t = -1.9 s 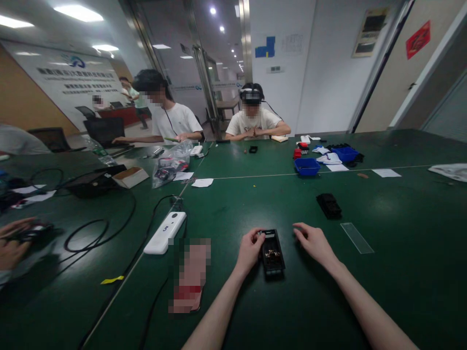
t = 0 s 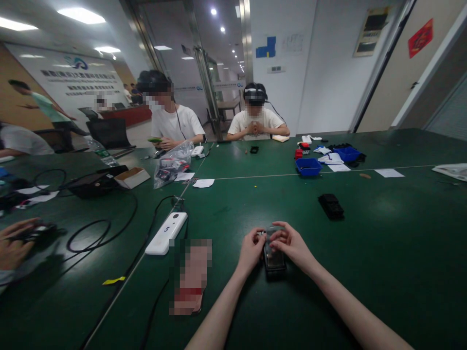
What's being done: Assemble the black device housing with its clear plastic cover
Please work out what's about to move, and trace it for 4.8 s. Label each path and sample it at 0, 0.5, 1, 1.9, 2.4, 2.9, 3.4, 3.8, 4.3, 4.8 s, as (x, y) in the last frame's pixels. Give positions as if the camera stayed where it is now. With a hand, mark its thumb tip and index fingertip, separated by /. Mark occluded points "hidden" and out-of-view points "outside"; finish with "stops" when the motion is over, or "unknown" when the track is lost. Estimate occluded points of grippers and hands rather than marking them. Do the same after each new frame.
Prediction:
black device housing: (274, 257) (274, 256) (274, 255) (274, 250) (322, 229) (360, 236) (368, 238) stops
black device housing: (331, 205) (331, 205) (331, 205) (331, 205) (331, 205) (331, 205) (330, 204) (328, 205) (330, 201) (279, 224)
left hand: (268, 235)/(268, 233) (267, 235)/(268, 234) (267, 234)/(267, 234) (267, 234)/(263, 231) (266, 233)/(264, 229) (268, 236)/(267, 233) (268, 235)/(267, 234) (269, 236)/(267, 234) (268, 236)/(267, 235) (262, 230)/(262, 225)
right hand: (272, 244)/(273, 226) (272, 246)/(269, 229) (274, 246)/(270, 231) (272, 242)/(270, 224) (316, 231)/(309, 214) (355, 239)/(347, 221) (326, 208)/(339, 196) (326, 211)/(335, 199) (329, 204)/(337, 193) (288, 220)/(281, 218)

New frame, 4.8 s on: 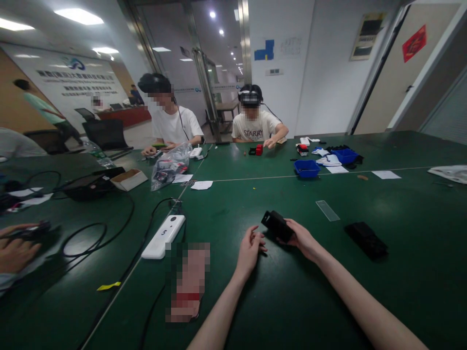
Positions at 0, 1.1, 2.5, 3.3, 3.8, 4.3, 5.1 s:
black device housing: (278, 227) (273, 258) (273, 260) (273, 259) (272, 259) (273, 258) (275, 241)
clear plastic cover: (328, 210) (318, 213) (279, 241) (272, 250) (271, 252) (273, 253) (275, 238)
left hand: (261, 232)/(260, 228) (265, 238)/(268, 236) (266, 239)/(267, 236) (265, 238)/(267, 237) (264, 236)/(264, 236) (267, 238)/(265, 237) (262, 233)/(259, 229)
right hand: (287, 222)/(280, 220) (307, 219)/(313, 211) (277, 237)/(279, 222) (271, 249)/(272, 232) (272, 248)/(269, 233) (273, 248)/(270, 231) (276, 241)/(273, 220)

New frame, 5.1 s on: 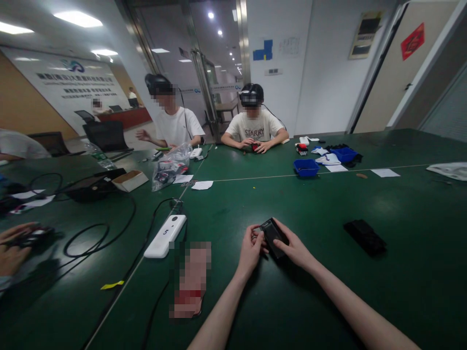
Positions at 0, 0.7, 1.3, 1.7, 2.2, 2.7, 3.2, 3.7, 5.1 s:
black device housing: (365, 237) (365, 237) (365, 237) (365, 237) (357, 233) (342, 217) (278, 255) (277, 262) (278, 262)
black device housing: (275, 239) (327, 205) stops
clear plastic cover: hidden hidden hidden hidden hidden hidden (352, 231) (352, 231) (327, 232)
left hand: (263, 232)/(260, 227) (260, 230)/(263, 231) (260, 231)/(263, 233) (261, 231)/(264, 233) (261, 231)/(264, 233) (261, 231)/(264, 233) (268, 235)/(270, 235) (270, 237)/(269, 241) (270, 237)/(268, 242)
right hand: (276, 239)/(274, 218) (329, 210)/(323, 202) (327, 213)/(321, 203) (323, 213)/(320, 202) (349, 228)/(355, 219) (335, 212)/(340, 201) (283, 235)/(273, 235) (282, 240)/(275, 241) (319, 228)/(323, 225)

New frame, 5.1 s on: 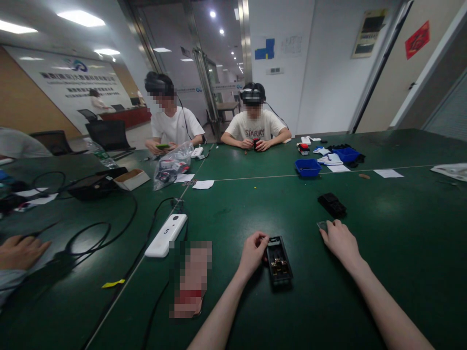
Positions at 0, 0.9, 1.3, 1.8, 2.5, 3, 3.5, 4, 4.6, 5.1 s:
black device housing: (279, 262) (279, 263) (279, 264) (280, 264) (279, 264) (278, 264) (278, 263) (278, 260) (283, 247) (358, 236)
clear plastic cover: (329, 233) (296, 240) (279, 251) (279, 253) (279, 255) (277, 256) (277, 258) (278, 256) (283, 243) hidden
left hand: (271, 238)/(269, 242) (271, 238)/(270, 242) (271, 238)/(270, 242) (272, 238)/(270, 242) (271, 238)/(271, 242) (271, 238)/(271, 243) (270, 237)/(270, 242) (273, 240)/(269, 239) (271, 237)/(267, 232) (271, 238)/(269, 236)
right hand: (321, 228)/(324, 225) (294, 233)/(292, 221) (278, 250)/(280, 231) (278, 254)/(278, 233) (278, 254)/(278, 234) (277, 256)/(278, 236) (279, 256)/(275, 238) (278, 252)/(274, 237) (283, 246)/(278, 226) (353, 241)/(341, 222)

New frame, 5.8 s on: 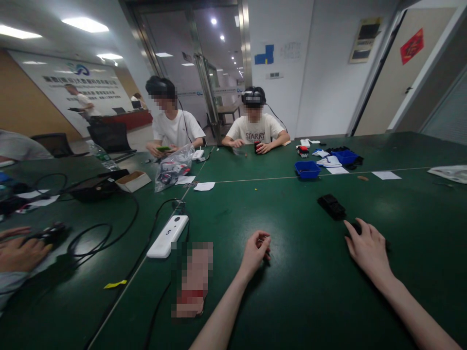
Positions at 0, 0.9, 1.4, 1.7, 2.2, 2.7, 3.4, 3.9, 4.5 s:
black device housing: (331, 207) (329, 206) (319, 208) (279, 236) (270, 249) (274, 255) stops
clear plastic cover: hidden hidden hidden (331, 210) (331, 210) (331, 210) (289, 231) (289, 240) (275, 245)
left hand: (271, 238)/(270, 237) (272, 239)/(270, 238) (271, 239)/(271, 239) (264, 233)/(264, 228) (261, 233)/(263, 231) (267, 237)/(267, 235) stops
right hand: (348, 236)/(345, 222) (327, 208)/(329, 199) (317, 209)/(320, 198) (283, 229)/(279, 223) (275, 241)/(269, 241) (310, 217)/(309, 210) (285, 235)/(286, 230) (287, 235)/(282, 226) (276, 240)/(278, 227)

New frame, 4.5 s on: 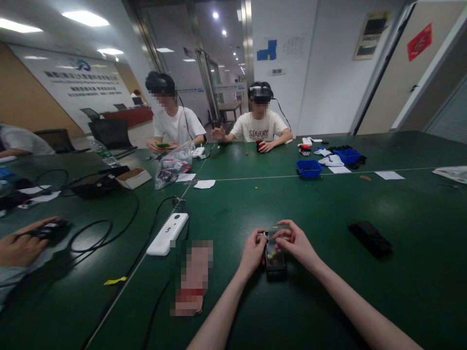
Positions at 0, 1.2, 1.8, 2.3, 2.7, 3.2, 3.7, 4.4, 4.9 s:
black device housing: (371, 239) (371, 239) (371, 239) (371, 239) (371, 239) (371, 239) (363, 235) (340, 218) (360, 233)
black device housing: (275, 256) (275, 257) (273, 249) (293, 224) (327, 209) (329, 205) stops
clear plastic cover: (275, 245) (275, 252) (273, 246) (292, 221) hidden hidden hidden hidden hidden
right hand: (276, 240)/(278, 226) (278, 245)/(272, 232) (273, 245)/(269, 231) (292, 228)/(293, 211) (329, 214)/(323, 207) (324, 212)/(321, 206) (354, 226)/(365, 219) (333, 219)/(343, 206) (350, 226)/(359, 218)

